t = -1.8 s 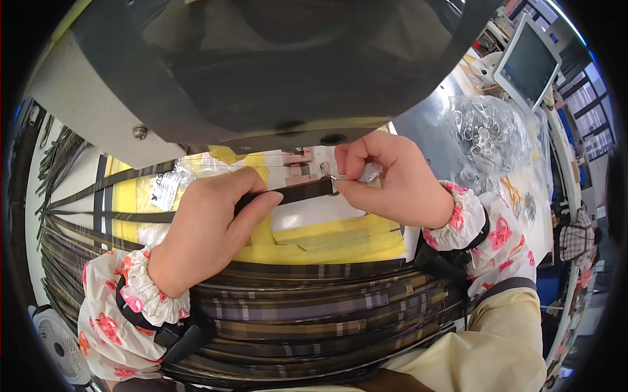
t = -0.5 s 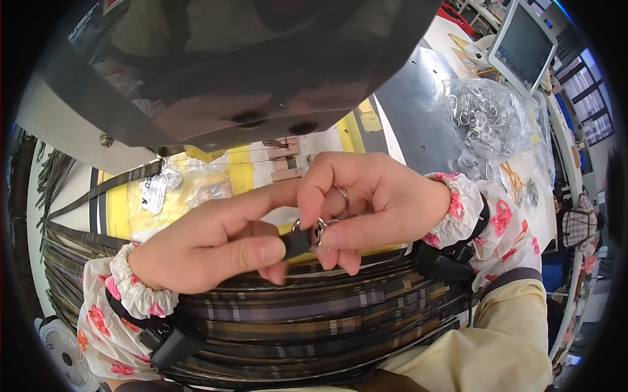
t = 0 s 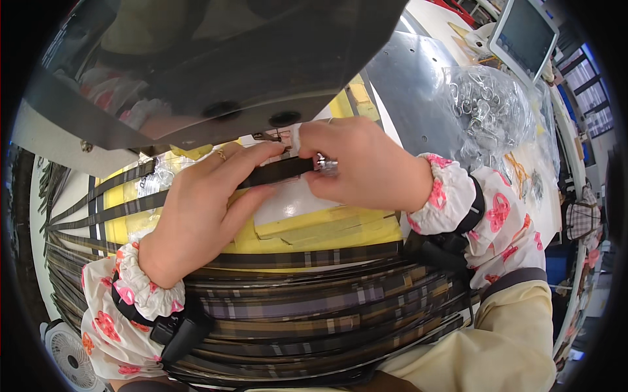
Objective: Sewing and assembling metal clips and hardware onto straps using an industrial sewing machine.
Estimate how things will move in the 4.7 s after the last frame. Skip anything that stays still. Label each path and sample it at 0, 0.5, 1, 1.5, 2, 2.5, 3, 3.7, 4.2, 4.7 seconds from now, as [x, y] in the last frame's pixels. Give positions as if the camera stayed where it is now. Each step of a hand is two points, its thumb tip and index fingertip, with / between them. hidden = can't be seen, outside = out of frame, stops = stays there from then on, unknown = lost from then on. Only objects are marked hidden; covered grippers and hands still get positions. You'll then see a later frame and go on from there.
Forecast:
dark plaid strap: [147, 203] [141, 190] [154, 185] [143, 211] [237, 158] [237, 157] [145, 190] [148, 188] [147, 185] [146, 178]
silver metal swivel clip: [325, 164] [341, 141] [335, 142] [328, 144] [310, 155] [307, 156] [306, 151] [303, 144] [301, 134] [300, 127]
left hand: [262, 187]/[274, 157] [217, 183]/[262, 165] [234, 180]/[276, 155] [260, 169]/[295, 145] [219, 180]/[274, 150] [213, 183]/[273, 151] [221, 180]/[261, 157] [226, 180]/[256, 154] [222, 181]/[257, 151] [218, 174]/[254, 147]
right hand: [309, 173]/[306, 157] [324, 158]/[322, 137] [316, 155]/[316, 134] [313, 160]/[305, 138] [315, 161]/[300, 146] [330, 153]/[302, 148] [323, 169]/[298, 156] [337, 162]/[303, 149] [334, 148]/[301, 139] [335, 140]/[304, 132]

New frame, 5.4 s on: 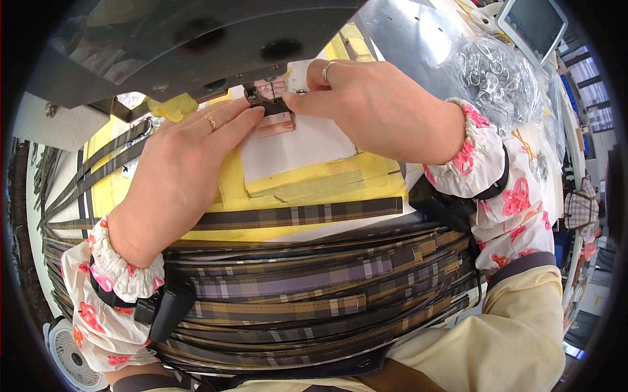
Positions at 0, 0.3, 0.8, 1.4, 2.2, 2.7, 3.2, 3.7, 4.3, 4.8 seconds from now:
dark plaid strap: [130, 154] [131, 155] [130, 154] [130, 149] [129, 156] [124, 157] [129, 157] [113, 172] [127, 164] [127, 163]
silver metal swivel clip: [297, 93] [302, 96] [301, 93] [300, 87] [301, 94] [300, 94] [302, 117] [296, 145] [296, 116] [295, 104]
left hand: [211, 145]/[250, 113] [216, 145]/[251, 116] [210, 146]/[250, 112] [208, 142]/[245, 110] [211, 149]/[250, 113] [210, 150]/[246, 114] [219, 150]/[250, 116] [242, 166]/[258, 145] [221, 142]/[248, 122] [220, 151]/[249, 126]
right hand: [339, 110]/[298, 99] [337, 118]/[318, 110] [339, 113]/[308, 99] [341, 107]/[294, 90] [344, 117]/[298, 98] [339, 118]/[299, 97] [327, 120]/[300, 103] [325, 161]/[301, 152] [318, 118]/[301, 115] [332, 122]/[304, 111]

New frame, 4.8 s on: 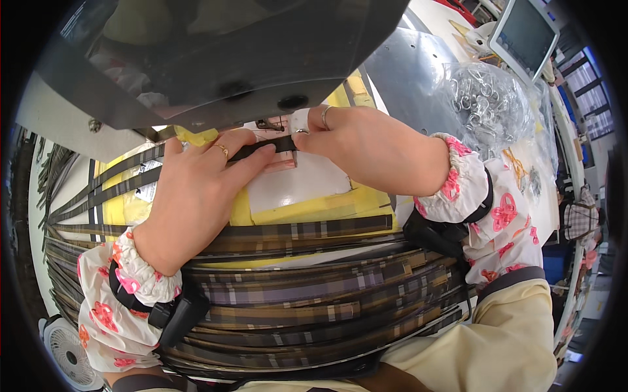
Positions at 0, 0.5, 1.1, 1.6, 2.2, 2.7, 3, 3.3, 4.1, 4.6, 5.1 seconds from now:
dark plaid strap: [145, 178] [147, 168] [140, 169] [134, 173] [114, 188] [117, 178] [118, 174] [121, 168] [118, 170] [121, 167] [143, 177]
silver metal swivel clip: [299, 132] [300, 124] [298, 119] [300, 122] hidden hidden hidden hidden hidden hidden [355, 127]
left hand: [232, 173]/[258, 152] [229, 174]/[252, 154] [223, 174]/[248, 158] [231, 179]/[244, 167] [275, 179]/[268, 176] [288, 169]/[283, 164] [286, 168]/[282, 163] [285, 167]/[282, 160] [290, 163]/[289, 154] [288, 165]/[288, 155] [270, 168]/[274, 148]
right hand: [332, 149]/[308, 139] [338, 146]/[301, 129] [338, 146]/[313, 129] [338, 145]/[309, 129] [349, 126]/[325, 125] [356, 118]/[332, 115] [354, 109]/[339, 106] [352, 106]/[336, 102] [360, 111]/[339, 109] [363, 106]/[342, 102] [351, 134]/[332, 126]

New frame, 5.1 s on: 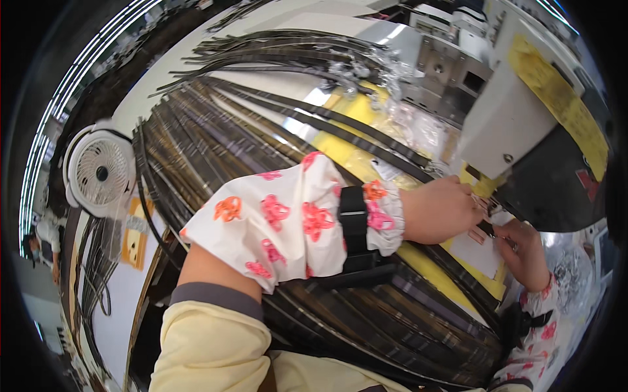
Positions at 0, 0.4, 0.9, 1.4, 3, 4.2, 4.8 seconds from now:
dark plaid strap: [378, 152] [363, 159] [400, 153] [394, 133] stops
silver metal swivel clip: [508, 241] [465, 253] [415, 182] hidden hidden hidden hidden
dark plaid strap: [442, 260] [442, 260] [442, 260] [442, 260] [438, 199] [460, 237] [478, 253]
left hand: [457, 227]/[467, 217] [437, 235]/[463, 225] [385, 142]/[386, 139] [415, 199]/[421, 183] [457, 247]/[451, 241] [462, 239]/[466, 233] [474, 257]/[498, 227]
right hand: [503, 244]/[498, 231] [475, 262]/[466, 252] [471, 276]/[468, 253] [472, 294]/[481, 281] [554, 253]/[554, 252] [491, 262]/[499, 266] [493, 269]/[496, 258]

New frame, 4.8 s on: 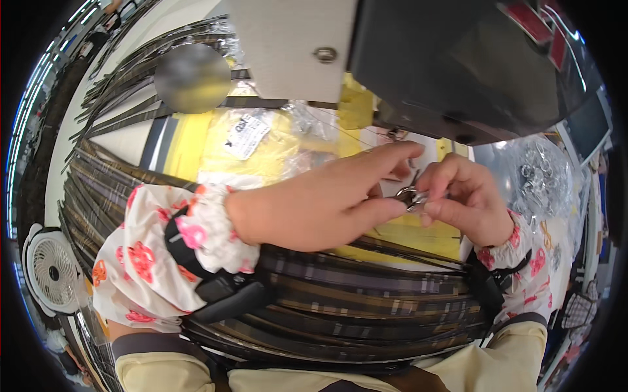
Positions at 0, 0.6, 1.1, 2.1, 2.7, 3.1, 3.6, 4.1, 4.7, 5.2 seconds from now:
dark plaid strap: [394, 200] [254, 168] [254, 142] [270, 142] [267, 153] [401, 155] [393, 157] [396, 155] [260, 141] [252, 135]
silver metal swivel clip: [413, 198] [403, 182] [432, 155] [425, 159] [426, 156] [415, 158] [413, 164] [417, 159] [410, 159] [405, 159]
left hand: [393, 206]/[415, 154] [385, 179]/[380, 171] [327, 154]/[364, 153] [349, 155]/[385, 150] [365, 163]/[402, 155] [345, 154]/[385, 151] [348, 150]/[383, 146] [345, 154]/[383, 149] [340, 152]/[380, 149] [338, 164]/[385, 156]
right hand: [429, 210]/[427, 196] [411, 185]/[397, 173] [415, 163]/[417, 145] [418, 168]/[418, 153] [414, 169]/[412, 150] [411, 171]/[409, 152] [420, 167]/[404, 153] [425, 164]/[405, 147] [418, 172]/[398, 159] [428, 181]/[407, 161]

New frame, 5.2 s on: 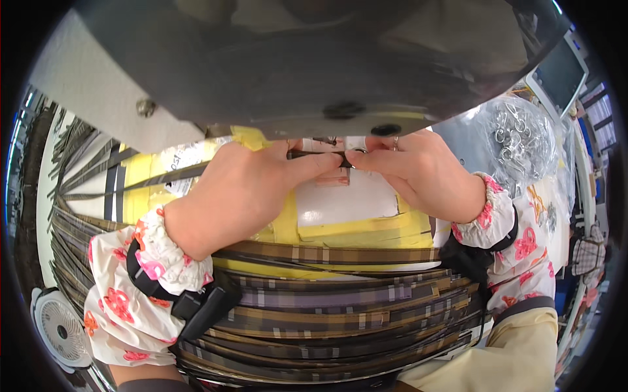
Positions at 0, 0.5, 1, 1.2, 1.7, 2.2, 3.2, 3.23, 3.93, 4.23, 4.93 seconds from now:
dark plaid strap: [182, 173] [177, 167] [185, 148] [178, 146] [187, 143] [187, 144] [188, 160] [189, 158] [186, 157] [187, 159] [184, 163]
silver metal swivel clip: [352, 157] hidden hidden hidden hidden hidden [361, 141] [361, 139] [358, 136] [353, 133] [357, 141]
left hand: [280, 179]/[329, 158] [288, 174]/[326, 158] [336, 157]/[350, 156] [334, 157]/[341, 156] [348, 147]/[344, 140] [341, 166]/[337, 159] [273, 183]/[310, 146] [273, 182]/[310, 146] [265, 175]/[303, 144] [264, 174]/[303, 146] [272, 178]/[304, 148]
right hand: [384, 174]/[354, 159] [388, 177]/[369, 161] [404, 149]/[381, 140] [404, 148]/[382, 137] [394, 154]/[374, 144] [401, 152]/[376, 142] [383, 166]/[356, 140] [384, 165]/[356, 139] [385, 161]/[360, 141] [381, 161]/[357, 143] [385, 167]/[361, 149]

